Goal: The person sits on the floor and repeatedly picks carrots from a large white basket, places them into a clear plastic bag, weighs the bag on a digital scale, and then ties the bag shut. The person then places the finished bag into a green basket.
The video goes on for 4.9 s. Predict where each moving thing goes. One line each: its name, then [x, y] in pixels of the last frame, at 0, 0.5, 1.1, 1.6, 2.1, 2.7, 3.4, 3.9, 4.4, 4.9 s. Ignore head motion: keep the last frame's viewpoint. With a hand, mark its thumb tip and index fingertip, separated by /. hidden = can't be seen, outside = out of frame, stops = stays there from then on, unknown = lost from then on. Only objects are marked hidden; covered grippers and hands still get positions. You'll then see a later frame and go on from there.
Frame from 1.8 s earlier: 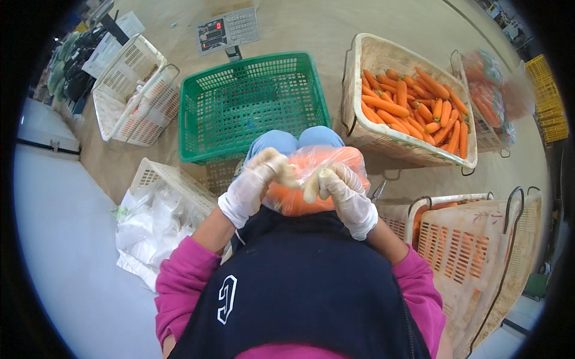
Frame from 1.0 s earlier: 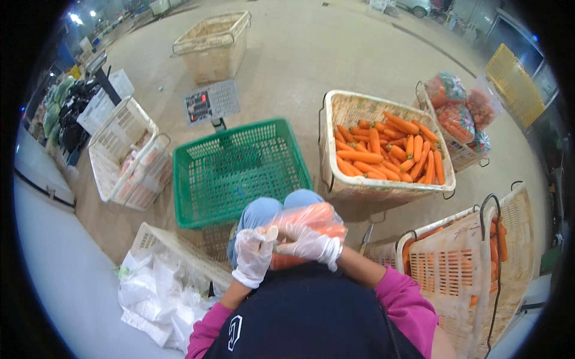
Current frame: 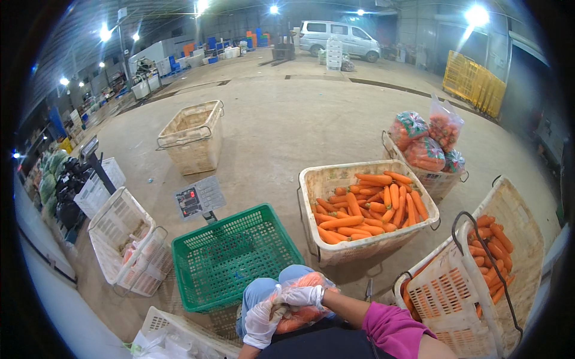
clear plastic bag of carrots: [301, 303] [298, 297] [292, 302] [290, 301] [306, 298] [124, 219] [130, 249] stops
clear plastic bag for carrots: hidden hidden hidden hidden hidden hidden hidden hidden outside [155, 339]
left hand: [282, 308]/[276, 302] [265, 307]/[267, 307] [269, 310]/[275, 301] [257, 300]/[254, 297] [283, 297]/[280, 296] [124, 210]/[127, 214] [198, 309]/[183, 305] outside [140, 356]/outside outside
right hand: [271, 301]/[274, 310] [268, 302]/[262, 290] [265, 315]/[248, 304] [291, 313]/[278, 307] [287, 296]/[277, 287] [320, 253]/[315, 258] [316, 248]/[313, 253] [290, 262]/[289, 267] [242, 297]/[240, 294] [185, 318]/[181, 324]

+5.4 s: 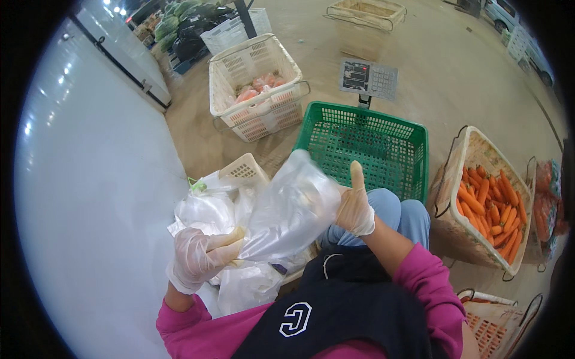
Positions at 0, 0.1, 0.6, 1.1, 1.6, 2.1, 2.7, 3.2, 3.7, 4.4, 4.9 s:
clear plastic bag for carrots: [289, 211] [308, 217] [334, 213] [374, 209] [359, 211] [384, 193] [387, 208] [372, 183] [377, 178] [375, 176] [376, 182]
pair of carrots: hidden hidden hidden hidden hidden [472, 205] [472, 205] [472, 205] [463, 199] [488, 173] [364, 164]
left hand: [240, 253]/[243, 242] [246, 254]/[254, 243] [262, 223]/[263, 205] [355, 213]/[352, 205] [328, 198]/[327, 196] [339, 180]/[323, 153] [316, 168]/[322, 155] [349, 128]/[351, 129] [351, 140]/[353, 140] [350, 156]/[350, 157] [349, 162]/[353, 163]
right hand: [361, 162]/[304, 178] [365, 167]/[313, 187] [335, 206]/[330, 211] [350, 201]/[346, 206] [360, 196]/[354, 203] [410, 176]/[405, 182] [438, 203]/[428, 190] [446, 207]/[451, 205] [465, 213]/[469, 193] [479, 182]/[485, 174] [368, 178]/[368, 153]

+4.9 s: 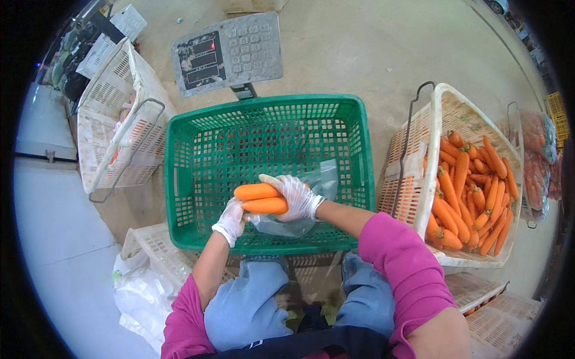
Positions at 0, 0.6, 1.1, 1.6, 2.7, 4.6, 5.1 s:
clear plastic bag for carrots: [292, 205] [280, 196] [282, 196] [272, 198] [276, 203] [301, 206] [280, 198]
pair of carrots: [261, 198] [267, 197] [280, 195] stops
thick orange carrot: hidden hidden hidden hidden hidden [233, 172] [261, 192]
thick orange carrot: hidden hidden hidden hidden hidden [263, 184] [269, 208]
left hand: [244, 191]/[251, 189] [228, 194]/[235, 190] [229, 191]/[232, 192] [229, 208]/[212, 183] [233, 203]/[232, 201] [230, 196]/[238, 192] [224, 195]/[231, 189]
right hand: [275, 211]/[265, 173] [282, 213]/[275, 177] [355, 212]/[350, 189] [418, 221]/[426, 210] [448, 183]/[458, 163] [266, 216]/[243, 178] [277, 217]/[270, 184]

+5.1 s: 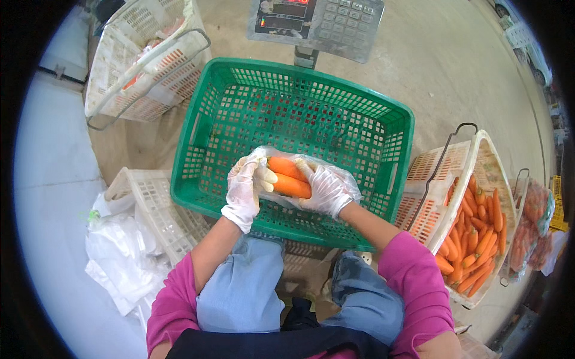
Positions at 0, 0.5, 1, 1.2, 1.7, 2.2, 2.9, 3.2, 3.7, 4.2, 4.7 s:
thick orange carrot: [291, 187] [287, 191] [288, 191] [287, 192] [349, 196] [482, 233] hidden hidden hidden hidden hidden
slender orange carrot: hidden hidden hidden hidden hidden hidden hidden hidden [382, 178] [283, 185] [302, 188]
left hand: [253, 160]/[262, 155] [258, 161]/[249, 153] [265, 173]/[229, 147] [264, 174]/[254, 164] [259, 173]/[253, 167] [219, 168]/[212, 152] [215, 170]/[209, 156] [250, 180]/[219, 149] [259, 182]/[255, 177] [252, 182]/[257, 185] [237, 199]/[214, 178]
right hand: [297, 199]/[300, 163] [305, 200]/[302, 174] [304, 197]/[304, 172] [302, 205]/[303, 185] [371, 214]/[363, 196] [476, 244]/[485, 243] [446, 206]/[450, 208] [469, 217]/[471, 215] [375, 184]/[370, 166] [297, 191]/[301, 178] [299, 226]/[300, 205]

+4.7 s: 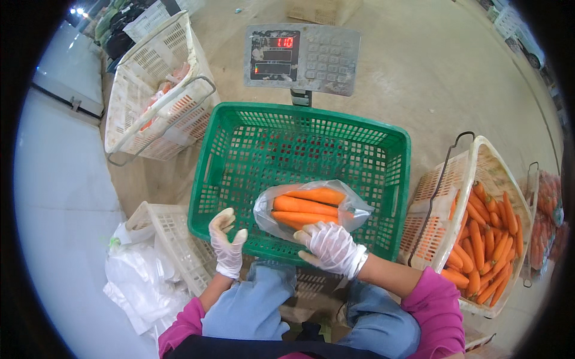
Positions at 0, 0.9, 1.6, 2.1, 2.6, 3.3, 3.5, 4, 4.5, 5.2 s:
clear plastic bag for carrots: [311, 209] outside outside outside outside outside [335, 352] [341, 354] [337, 335] [333, 314]
left hand: [246, 231]/[226, 213] outside outside outside outside outside/[379, 357] [376, 329]/[363, 326] outside outside/[346, 353] [328, 341]/[327, 339]
right hand: [304, 254]/[304, 234] outside outside outside/[344, 350] outside outside outside outside outside/[336, 351] [336, 353]/[334, 338]

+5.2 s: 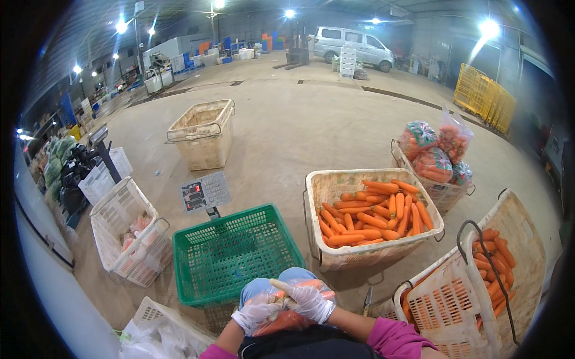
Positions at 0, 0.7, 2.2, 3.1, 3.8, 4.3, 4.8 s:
clear plastic bag for carrots: [292, 308] [292, 307] [125, 235] stops
empty translucent plastic bag: hidden hidden hidden [153, 357] [125, 349] outside outside
left hand: [281, 304]/[283, 306] [268, 287]/[260, 287] [198, 304]/[184, 294] [169, 349]/[166, 351] [106, 325]/[107, 326] [112, 344]/[112, 355] unknown
right hand: [286, 302]/[271, 287] [307, 316]/[300, 307] [311, 273]/[308, 271] [286, 290]/[281, 286] [263, 295]/[257, 288] [185, 345]/[162, 316] [174, 335]/[163, 318]

